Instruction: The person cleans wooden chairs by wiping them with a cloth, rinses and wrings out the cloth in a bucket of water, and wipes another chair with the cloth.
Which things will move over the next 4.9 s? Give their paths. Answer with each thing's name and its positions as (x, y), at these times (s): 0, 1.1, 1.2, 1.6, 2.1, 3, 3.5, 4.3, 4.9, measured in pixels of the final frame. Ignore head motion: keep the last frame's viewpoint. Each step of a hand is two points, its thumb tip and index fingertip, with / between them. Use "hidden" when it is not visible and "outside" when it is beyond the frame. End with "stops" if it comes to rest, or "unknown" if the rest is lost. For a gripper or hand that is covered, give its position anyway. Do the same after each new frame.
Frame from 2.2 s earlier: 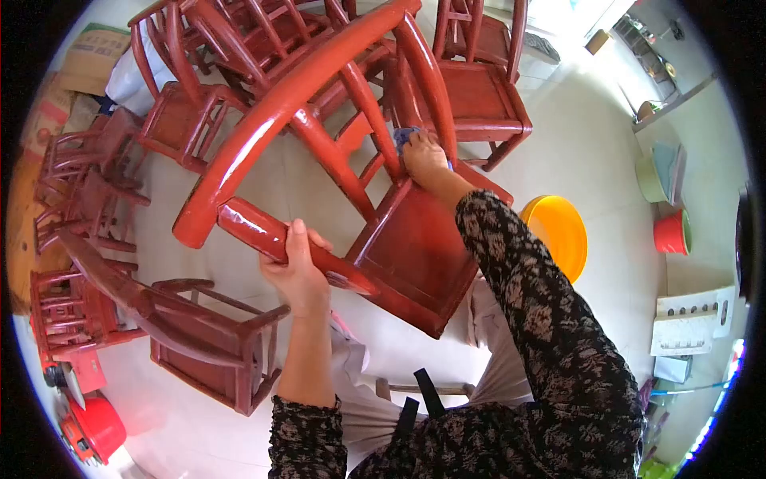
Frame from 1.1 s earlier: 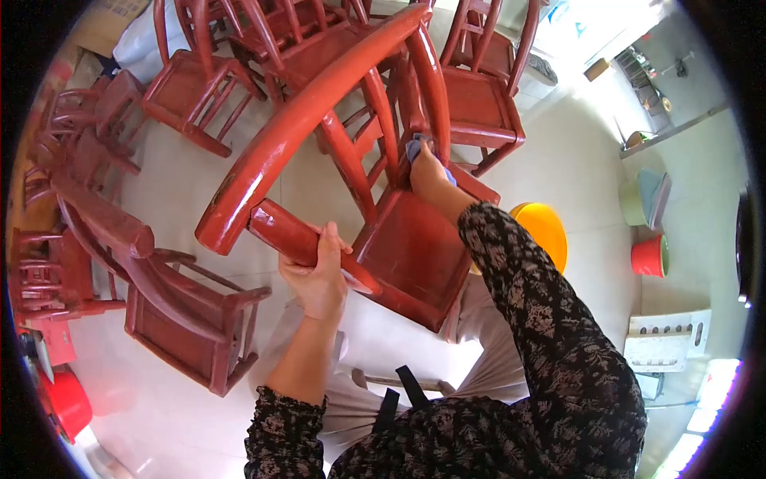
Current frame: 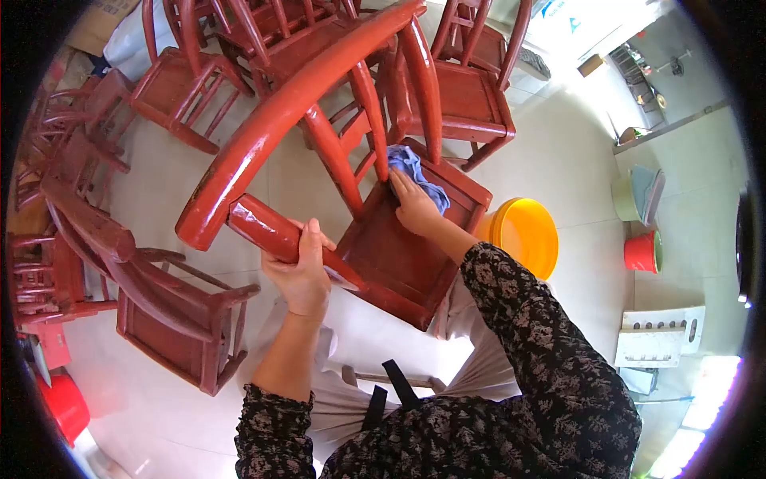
red wooden chair: (349, 192) (350, 196) (351, 195) (348, 195) (348, 195) (338, 200) (344, 192) (359, 193) (369, 192)
blue cloth: (416, 177) (430, 184) (432, 183) (425, 190) (419, 190) (422, 187) (432, 188) (454, 180) (431, 185)
right hand: (400, 208)/(392, 171) (402, 195)/(407, 165) (415, 197)/(415, 169) (403, 183)/(406, 160) (394, 178)/(386, 155) (407, 177)/(409, 153) (413, 171)/(422, 156) (441, 201)/(447, 172) (415, 189)/(419, 163)

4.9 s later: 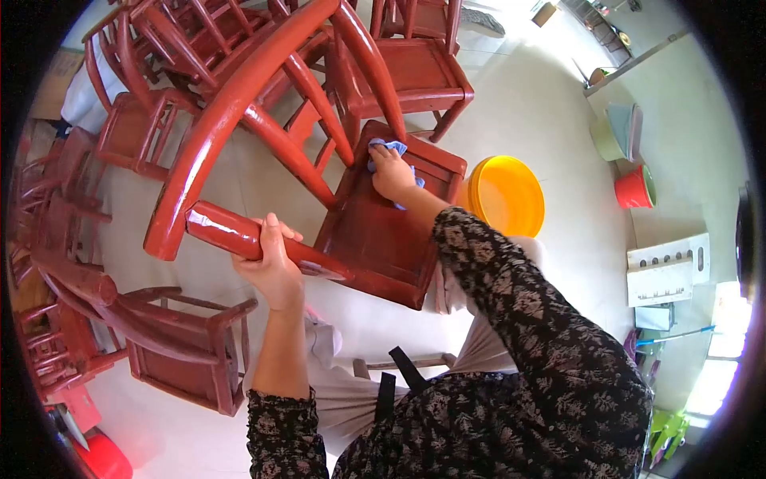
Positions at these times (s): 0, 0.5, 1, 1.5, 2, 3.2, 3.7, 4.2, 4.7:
blue cloth: (395, 163) (397, 171) (393, 178) (395, 182) (400, 182) (441, 202) (422, 213) (388, 198) (365, 194)
right hand: (380, 171)/(378, 145) (382, 185)/(376, 158) (372, 178)/(372, 158) (388, 184)/(377, 172) (382, 181)/(377, 162) (442, 195)/(444, 188) (414, 188)/(432, 181) (380, 174)/(394, 168) (358, 171)/(368, 156)

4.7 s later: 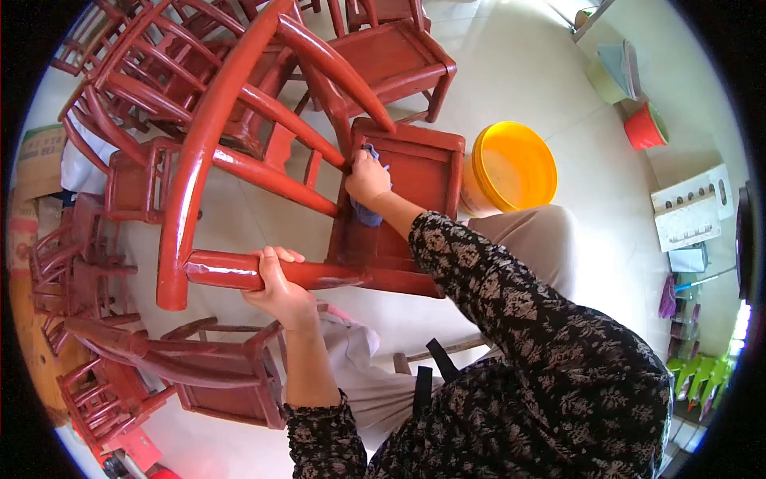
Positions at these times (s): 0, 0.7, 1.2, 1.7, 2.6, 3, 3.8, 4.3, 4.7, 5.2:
blue cloth: (366, 194) (370, 243) (392, 260) (442, 238) (458, 191) (456, 185) (430, 235) (406, 180) (408, 224) (397, 203)
left hand: (268, 249)/(273, 258) (261, 247)/(267, 250) (262, 245)/(263, 246) (261, 244)/(262, 247) (262, 244)/(267, 251) (260, 244)/(263, 250) (419, 226)/(396, 204) (376, 193)/(367, 183) (368, 207)/(373, 191) (424, 201)/(407, 173)
right hand: (354, 173)/(361, 156) (365, 243)/(353, 224) (385, 258)/(367, 252) (448, 238)/(435, 239) (456, 182)/(447, 170) (444, 179)/(441, 172) (445, 208)/(408, 190) (446, 171)/(429, 158) (454, 273)/(445, 270) (445, 295)/(442, 291)

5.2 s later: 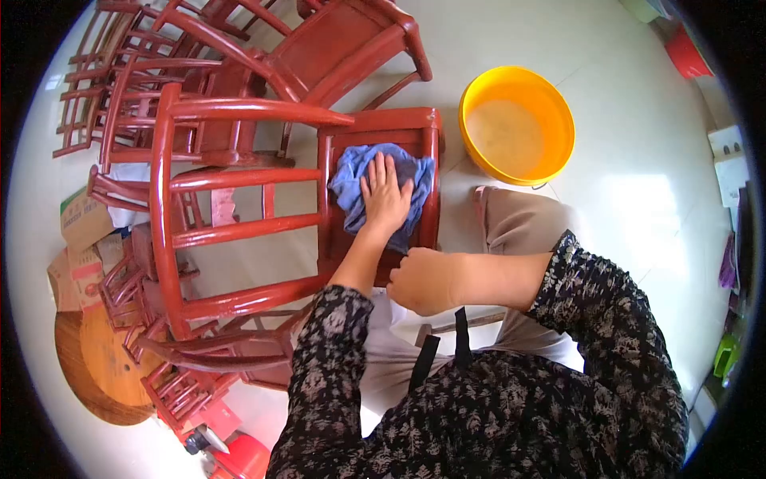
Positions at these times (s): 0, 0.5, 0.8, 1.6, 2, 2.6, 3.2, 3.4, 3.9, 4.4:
blue cloth: (381, 192) (386, 179) (386, 178) (389, 179) (378, 174) (380, 174) (379, 177) stops
left hand: (409, 183)/(387, 158) (409, 171)/(414, 152) (406, 172)/(414, 153) (400, 169)/(411, 149) (400, 169)/(417, 148) (416, 154)/(413, 143) (418, 157)/(414, 151) (414, 155)/(411, 153) (410, 154)/(410, 150) (415, 150)/(409, 153)
right hand: (413, 296)/(413, 291) (412, 288)/(414, 287) (410, 289)/(410, 281) (410, 287)/(413, 281) (408, 288)/(411, 280) (411, 282)/(415, 278) stops

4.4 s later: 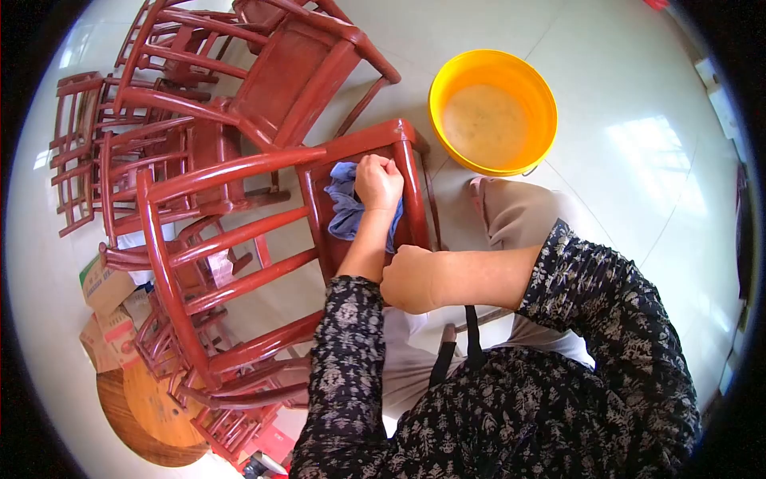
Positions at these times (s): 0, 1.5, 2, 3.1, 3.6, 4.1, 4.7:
red wooden chair: (299, 255) (286, 262) (287, 265) (296, 265) stops
blue cloth: (359, 204) (348, 222) (351, 223) (354, 220) stops
left hand: (391, 163)/(386, 167) (315, 186)/(312, 185) (319, 190)/(317, 188) (327, 187)/(320, 185) (319, 189)/(318, 188) (339, 187)/(335, 184) (333, 189)/(332, 183)
right hand: (405, 300)/(407, 296) (400, 299)/(402, 294) (375, 194)/(387, 159) (389, 182)/(417, 149) (410, 187)/(428, 156) stops

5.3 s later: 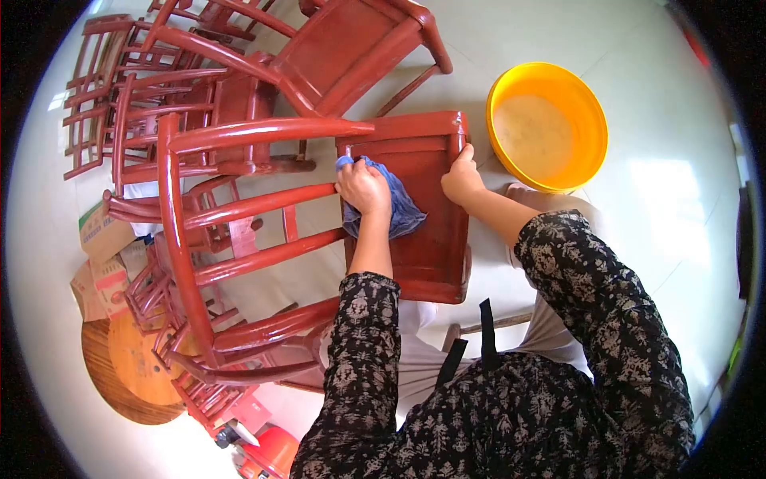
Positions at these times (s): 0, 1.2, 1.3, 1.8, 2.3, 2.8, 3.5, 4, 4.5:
blue cloth: (389, 200) (388, 193) (389, 193) (391, 193) (394, 194) (402, 191) (391, 194) (412, 190) (445, 130)
left hand: (366, 166)/(362, 160) (355, 157)/(352, 152) (356, 156)/(352, 151) (364, 156)/(365, 152) (404, 149)/(404, 149) (381, 149)/(380, 147) (398, 151)/(397, 151) (405, 157)/(409, 152) (309, 261)/(295, 248)
right hand: (445, 178)/(469, 147) (445, 184)/(469, 152) (445, 182)/(468, 151) (449, 180)/(469, 149) (447, 179)/(468, 148) (442, 178)/(466, 147) (441, 179)/(466, 147) (435, 189)/(435, 147) (447, 105)/(446, 86)

